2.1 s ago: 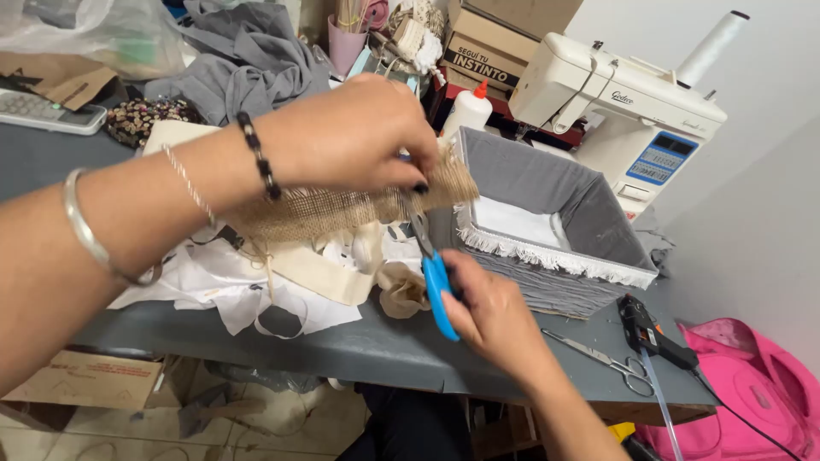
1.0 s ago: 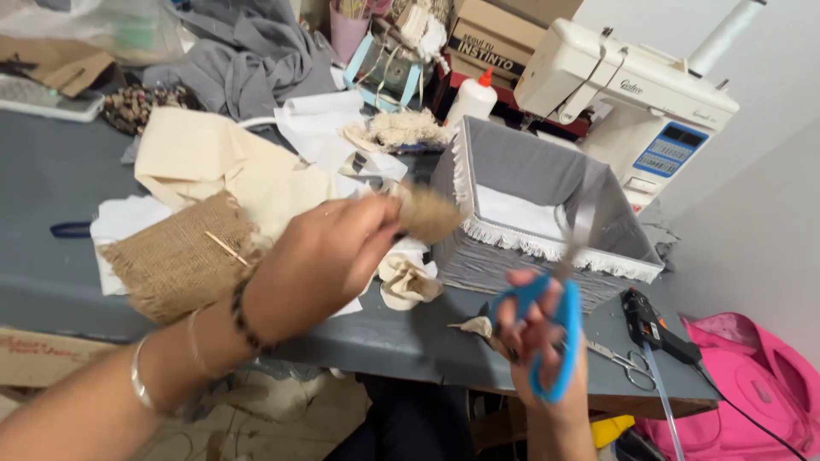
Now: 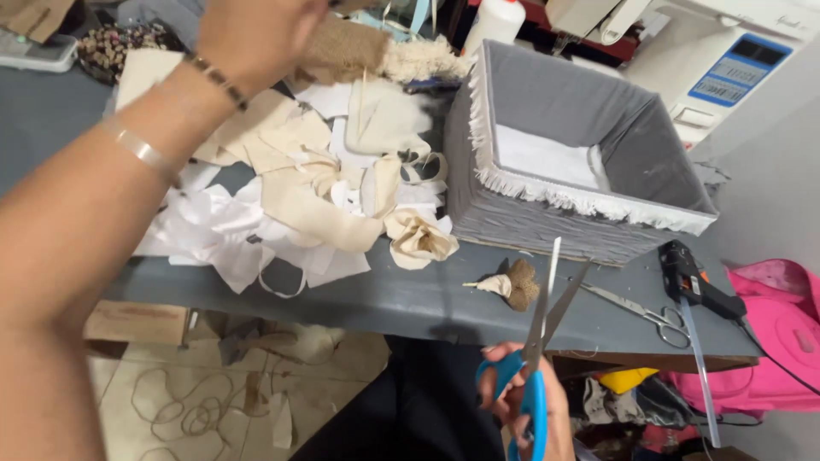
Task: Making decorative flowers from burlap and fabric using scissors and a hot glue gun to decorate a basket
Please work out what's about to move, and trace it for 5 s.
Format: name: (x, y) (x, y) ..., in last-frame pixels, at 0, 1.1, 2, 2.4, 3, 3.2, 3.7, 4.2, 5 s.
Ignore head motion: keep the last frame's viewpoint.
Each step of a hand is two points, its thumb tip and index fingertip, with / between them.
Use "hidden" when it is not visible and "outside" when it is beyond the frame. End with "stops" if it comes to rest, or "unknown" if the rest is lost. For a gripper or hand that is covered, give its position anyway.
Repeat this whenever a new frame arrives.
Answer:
blue-handled scissors: (530, 365) (543, 351) (490, 366) (485, 367) (487, 379) (491, 383) (493, 399) (488, 396) (491, 369)
small burlap petal piece: hidden (481, 327) (473, 287) (471, 287) (471, 297) (470, 306) (463, 314) (456, 327) (466, 327)
left hand: (326, 7)/(320, 11) (466, 329)/(459, 295) (477, 318)/(478, 292) (474, 313)/(472, 296) (479, 320)/(477, 318) (473, 322)/(464, 337) (478, 327)/(457, 329) (470, 335)/(452, 338) (479, 321)/(465, 333)
right hand: (524, 392)/(492, 350) (492, 353)/(530, 334) (464, 401)/(478, 344) (460, 396)/(464, 366) (464, 408)/(463, 376) (466, 415)/(467, 379) (476, 421)/(470, 404) (469, 429)/(464, 402) (473, 415)/(466, 378)

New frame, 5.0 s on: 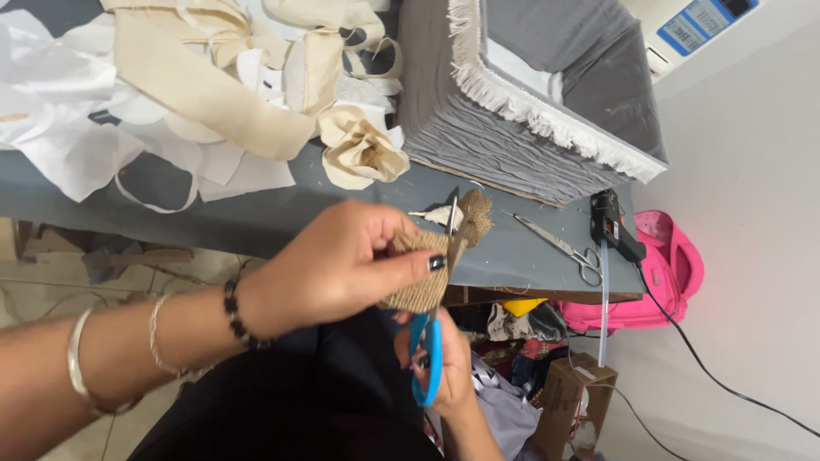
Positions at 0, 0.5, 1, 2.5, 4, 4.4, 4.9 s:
blue-handled scissors: (433, 314) (439, 243) (520, 243) (444, 305) (453, 295) (464, 290) (468, 283)
small burlap petal piece: (418, 271) (420, 190) (441, 241) (469, 199) (472, 201) (470, 216) (472, 206)
left hand: (434, 267)/(415, 279) (440, 177)/(417, 196) (421, 244)/(460, 212) (448, 229)/(438, 241) (460, 216)/(441, 237) (476, 210)/(466, 222) (478, 199)/(471, 203)
right hand: (412, 364)/(403, 320) (420, 279)/(411, 260) (469, 263)/(499, 225) (422, 335)/(408, 297) (431, 320)/(424, 294) (444, 331)/(433, 288) (448, 321)/(439, 288)

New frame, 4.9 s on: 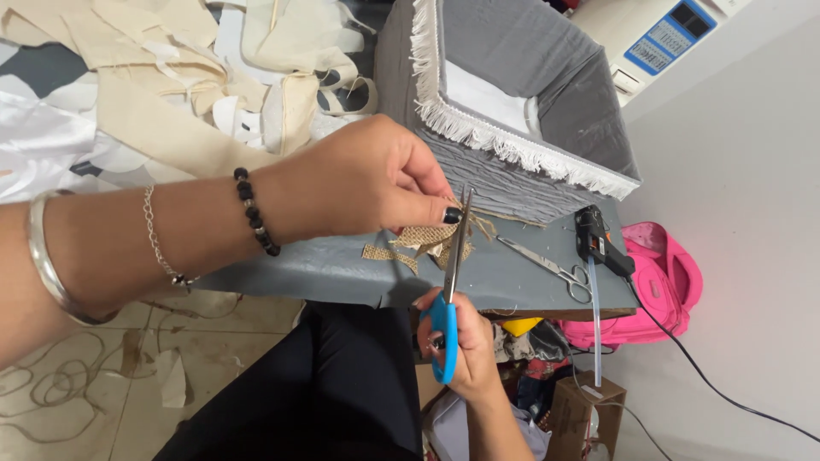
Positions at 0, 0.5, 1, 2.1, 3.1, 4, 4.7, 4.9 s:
blue-handled scissors: (447, 301) (456, 279) (542, 293) (530, 270) stops
small burlap petal piece: (442, 224) (438, 217) (393, 247) (395, 316) (372, 334) (372, 335) (389, 319) (413, 321)
left hand: (447, 217)/(442, 222) (451, 208)/(441, 217) (385, 241)/(406, 243) (390, 324)/(406, 320) (359, 335)/(378, 332) (364, 331)/(373, 335) (377, 319)/(384, 304) (399, 340)/(412, 316)
right hand: (429, 340)/(421, 307) (442, 311)/(433, 292) (555, 317)/(559, 290) (419, 326)/(425, 322) (383, 347)/(387, 340) (385, 333)/(384, 334) (391, 355)/(409, 314) (396, 348)/(422, 312)

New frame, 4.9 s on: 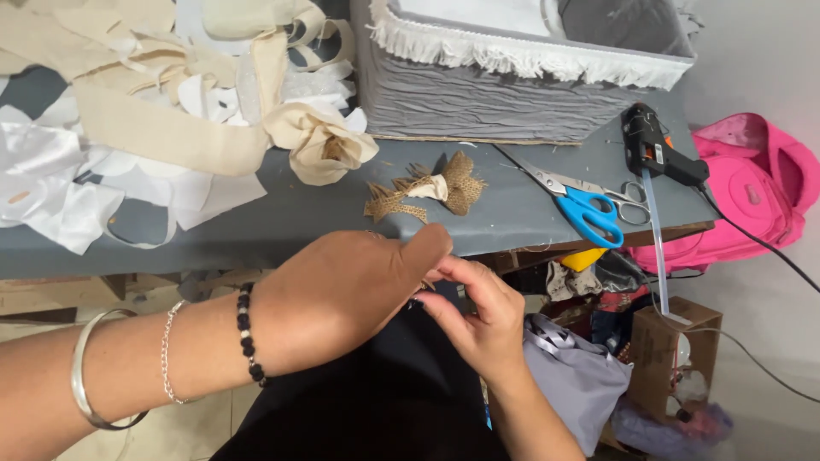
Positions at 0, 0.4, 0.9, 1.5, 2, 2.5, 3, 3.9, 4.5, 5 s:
small burlap petal piece: (426, 273) (467, 270) (515, 271) (360, 317) (375, 276) (391, 232) (408, 185) (443, 161) (458, 156) (442, 148)
burlap flower: (452, 184) (452, 184) (437, 187) (299, 249) (291, 253) (343, 212) (373, 162) (420, 185) (433, 172) (402, 155)
burlap trimmings: (393, 204) (391, 217) (386, 238) (256, 137) (220, 116) (182, 94) (140, 70) stops
left hand: (411, 294)/(418, 268) (440, 234)/(415, 213) (381, 195)/(394, 183) (263, 162)/(265, 162) (239, 164)/(249, 174) (136, 52)/(112, 97) (353, 219)/(346, 116) (427, 218)/(427, 154) (431, 184)/(440, 131) (400, 184)/(392, 106)
right hand: (415, 302)/(435, 262) (458, 286)/(475, 252) (506, 285)/(520, 257) (358, 336)/(367, 273) (298, 230)/(271, 219) (348, 197)/(335, 183) (383, 187)/(381, 168) (466, 177)/(453, 135) (463, 174)/(462, 147) (488, 166)/(491, 143)

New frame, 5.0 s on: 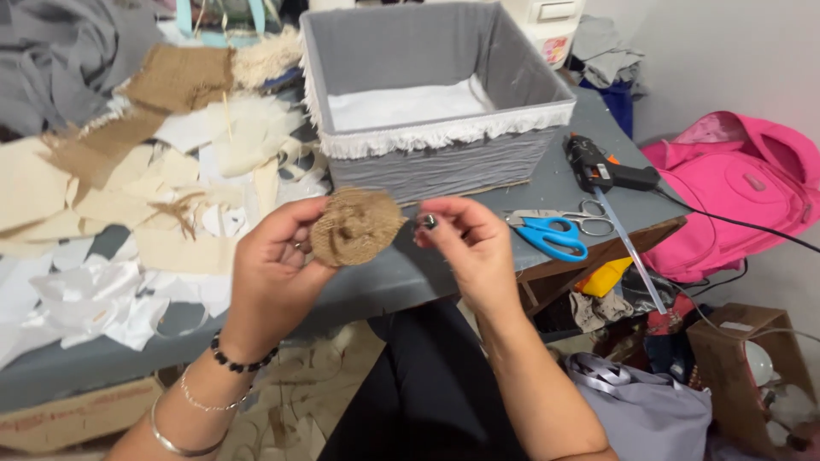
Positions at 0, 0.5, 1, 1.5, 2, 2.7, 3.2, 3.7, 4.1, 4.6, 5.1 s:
small burlap petal piece: (389, 215) (482, 219) (471, 265) (435, 265) (424, 276) (388, 291) (408, 305) (395, 299) (391, 264) (406, 244) (421, 223)
burlap flower: (352, 227) (432, 232) (436, 243) (443, 227) stops
cream fabric flower: (293, 229) (293, 229) (293, 229) (293, 229) (307, 236) (334, 264) (425, 241) (340, 254) (347, 273) (347, 261) (368, 267)
left hand: (354, 249)/(335, 195) (409, 248)/(415, 210) (412, 246)/(427, 216) (335, 249)/(352, 226) (270, 250)/(289, 239) (306, 239)/(321, 237) (369, 324)/(343, 185) (351, 294)/(324, 235) (349, 297)/(327, 246) (353, 285)/(325, 237) (353, 254)/(383, 246)
right hand: (427, 220)/(428, 202) (483, 228)/(492, 203) (486, 259)/(497, 252) (449, 263)/(456, 255) (432, 281)/(441, 265) (400, 287)/(395, 248) (420, 285)/(414, 244) (409, 285)/(399, 260) (401, 265)/(391, 245) (398, 266)/(384, 251) (442, 222)/(434, 209)

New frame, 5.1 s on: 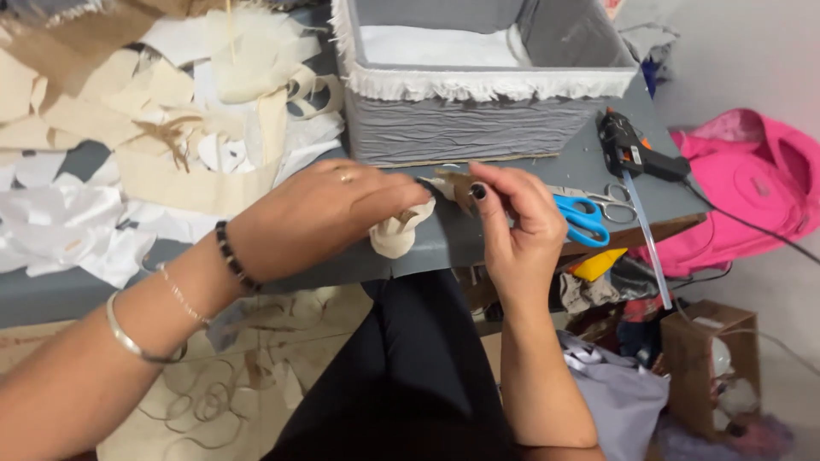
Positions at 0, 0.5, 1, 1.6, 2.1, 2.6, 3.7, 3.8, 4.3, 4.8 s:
small burlap petal piece: (459, 183) (390, 186) (312, 190) (314, 180) (390, 185) hidden hidden hidden (322, 131) (304, 236)
cream fabric flower: (400, 225) (362, 237) (360, 228) (402, 167) (402, 121) (420, 120) (408, 122) (405, 122) (405, 143) (356, 220)
left hand: (381, 208)/(417, 204) (358, 219)/(355, 171) (307, 196)/(310, 167) (281, 189)/(286, 183) (375, 186)/(381, 181) (400, 168)/(400, 161) (364, 110)/(371, 96) (364, 112)/(371, 94) (316, 130)/(317, 106) (291, 242)/(290, 211)
right hand: (483, 185)/(476, 170) (391, 197)/(372, 202) (397, 231)/(391, 199) (457, 149)/(445, 140) (441, 81)/(412, 102) (444, 97)/(427, 56) (427, 108)/(405, 89) (426, 108)/(404, 92) (427, 125)/(417, 113) (381, 205)/(361, 180)

